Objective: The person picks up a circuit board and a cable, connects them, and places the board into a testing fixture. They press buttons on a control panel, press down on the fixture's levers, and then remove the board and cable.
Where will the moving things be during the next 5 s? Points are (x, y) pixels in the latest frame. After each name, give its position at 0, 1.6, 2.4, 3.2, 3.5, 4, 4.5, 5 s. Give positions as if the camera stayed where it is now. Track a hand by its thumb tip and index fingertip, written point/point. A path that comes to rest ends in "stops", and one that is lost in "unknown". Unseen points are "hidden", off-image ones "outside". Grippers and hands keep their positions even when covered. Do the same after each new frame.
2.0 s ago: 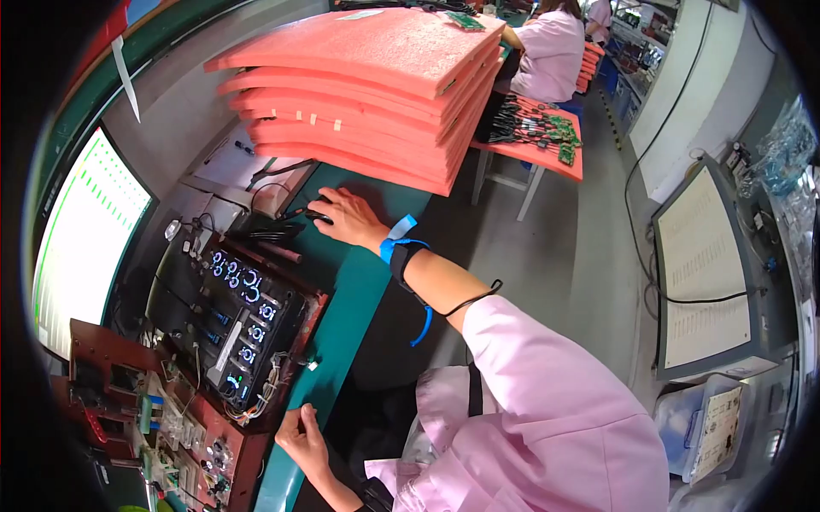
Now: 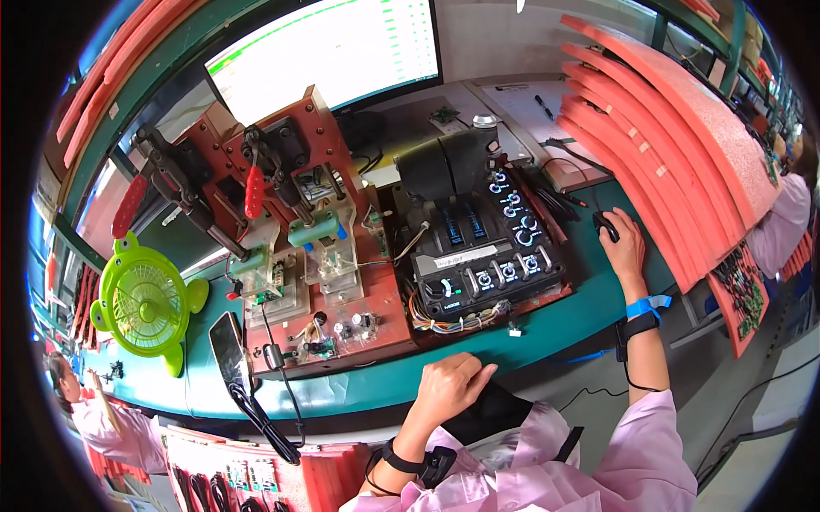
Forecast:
right hand: (605, 230)/(608, 214) (600, 230)/(601, 213) (599, 230)/(601, 212) (602, 229)/(603, 211) (602, 228)/(603, 211) (603, 229)/(604, 212) (612, 222)/(616, 205) (389, 418)/(376, 401)

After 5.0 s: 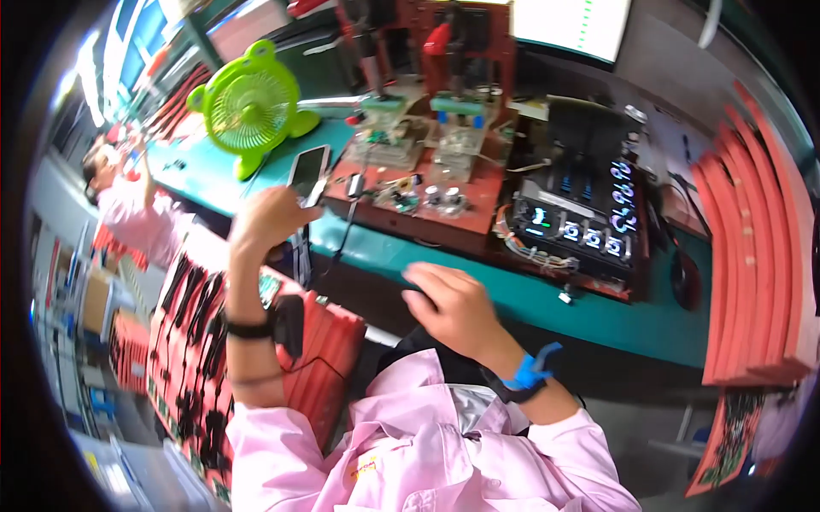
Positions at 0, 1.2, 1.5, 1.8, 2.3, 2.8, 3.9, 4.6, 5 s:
green circuit board with black cable: (346, 230) (406, 249) (396, 234) (395, 212) (397, 226) (431, 388) (204, 320) (201, 336) (199, 339)
toggle clamp lever with red handle: (307, 6) outside hidden hidden hidden hidden hidden hidden hidden
left hand: (313, 214)/(289, 214) outside outside (367, 144)/(387, 116) (376, 150)/(384, 125) (415, 361)/(415, 332) (187, 385)/(177, 378) (187, 398)/(177, 377) (181, 402)/(169, 387)
right hand: (426, 295)/(426, 273) (407, 339)/(389, 291) (399, 334)/(380, 278) (385, 297)/(368, 249) (387, 328)/(367, 293) (395, 460)/(371, 418) (230, 234)/(223, 224) (240, 263)/(234, 239) (238, 266)/(237, 243)

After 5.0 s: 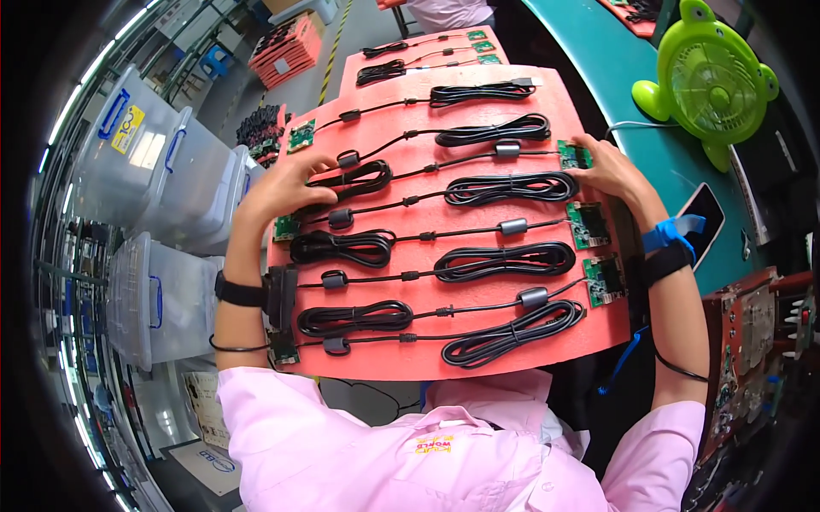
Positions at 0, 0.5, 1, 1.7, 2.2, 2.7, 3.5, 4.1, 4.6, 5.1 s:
green circuit board with black cable: (433, 166) (437, 165) (443, 172) (477, 179) (712, 281) stops
left hand: (327, 200)/(327, 164) (302, 231)/(282, 196) (360, 195)/(372, 157) (358, 199)/(372, 163) (531, 214)/(510, 209) (553, 80)/(574, 87) (716, 416)/(728, 397) (656, 507)/(679, 497) outside outside
right hand: (568, 172)/(580, 144) (565, 164)/(586, 144) (562, 167)/(587, 152) (617, 200)/(631, 195) (719, 474)/(725, 469) unknown

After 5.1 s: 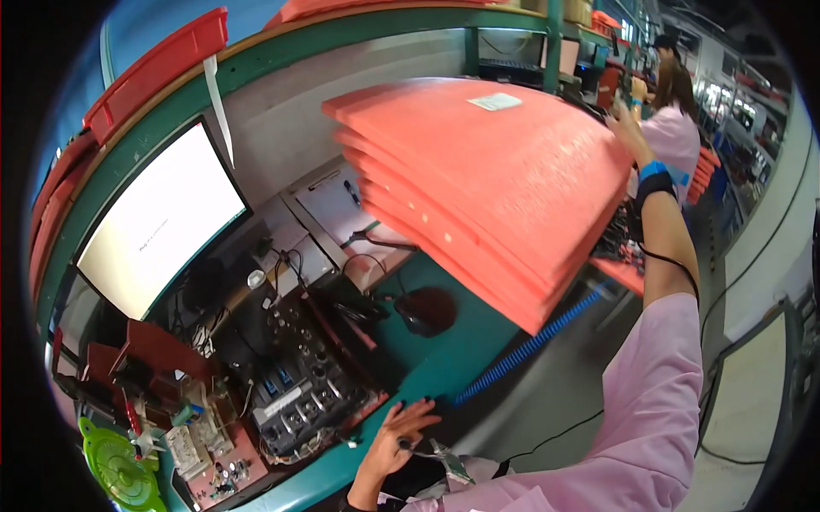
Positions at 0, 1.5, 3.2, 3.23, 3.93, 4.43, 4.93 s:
green circuit board with black cable: (433, 454) (413, 432) outside outside (231, 507) (232, 502) (246, 497)
pink foam sheet with white label: (500, 154) (481, 206) (423, 229) stops
left hand: (426, 433)/(433, 421) (415, 439)/(417, 431) outside outside (191, 463)/(178, 437) (190, 459)/(186, 439) (181, 447)/(182, 435)
right hand: (604, 114)/(616, 101) (628, 198)/(618, 183) outside outside outside outside outside

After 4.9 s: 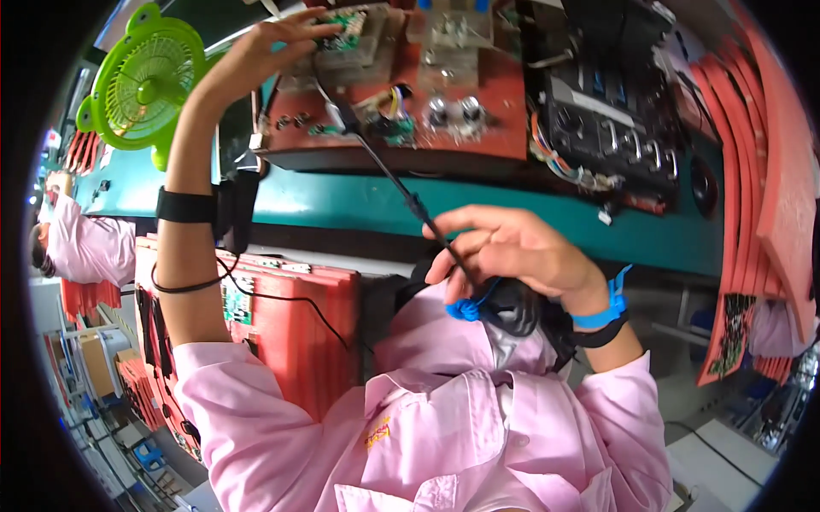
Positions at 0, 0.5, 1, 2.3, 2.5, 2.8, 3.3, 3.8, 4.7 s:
green circuit board with black cable: (384, 169) (420, 179) (420, 186) (300, 234) (327, 232) (349, 228) (364, 224) (374, 224) (354, 276)
left hand: (310, 47)/(334, 32) (298, 40)/(320, 21) (476, 294)/(456, 267) (356, 301)/(388, 282) (330, 325)/(342, 307) (268, 337)/(245, 319) unknown
right hand: (482, 252)/(437, 234) (490, 245)/(468, 214) (502, 249)/(482, 229) (336, 345)/(332, 308) (346, 345)/(337, 329) (335, 329)/(316, 313) (376, 342)/(351, 325) (395, 344)/(363, 322) (332, 339)/(307, 311)

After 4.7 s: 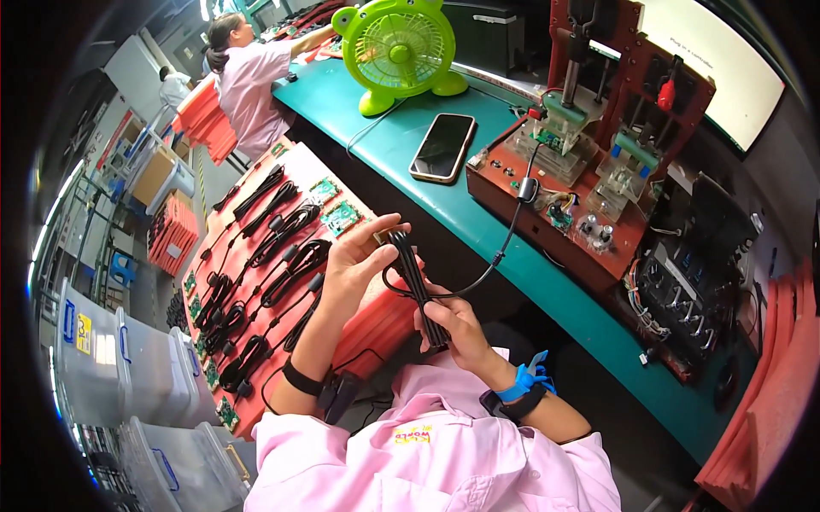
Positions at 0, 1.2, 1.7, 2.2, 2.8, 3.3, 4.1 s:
green circuit board with black cable: (477, 282) (467, 254) (475, 246) (484, 247) (469, 252) (466, 263) (461, 256)
left hand: (394, 246)/(397, 210) (380, 199)/(371, 196) (433, 223)/(428, 211) (461, 188)/(451, 183) (444, 181)/(443, 188) (439, 178)/(450, 197) (449, 171)/(448, 188)
right hand: (427, 309)/(415, 283) (435, 267)/(418, 258) (440, 255)/(421, 264) (501, 264)/(496, 274) (505, 279)/(502, 278) stops

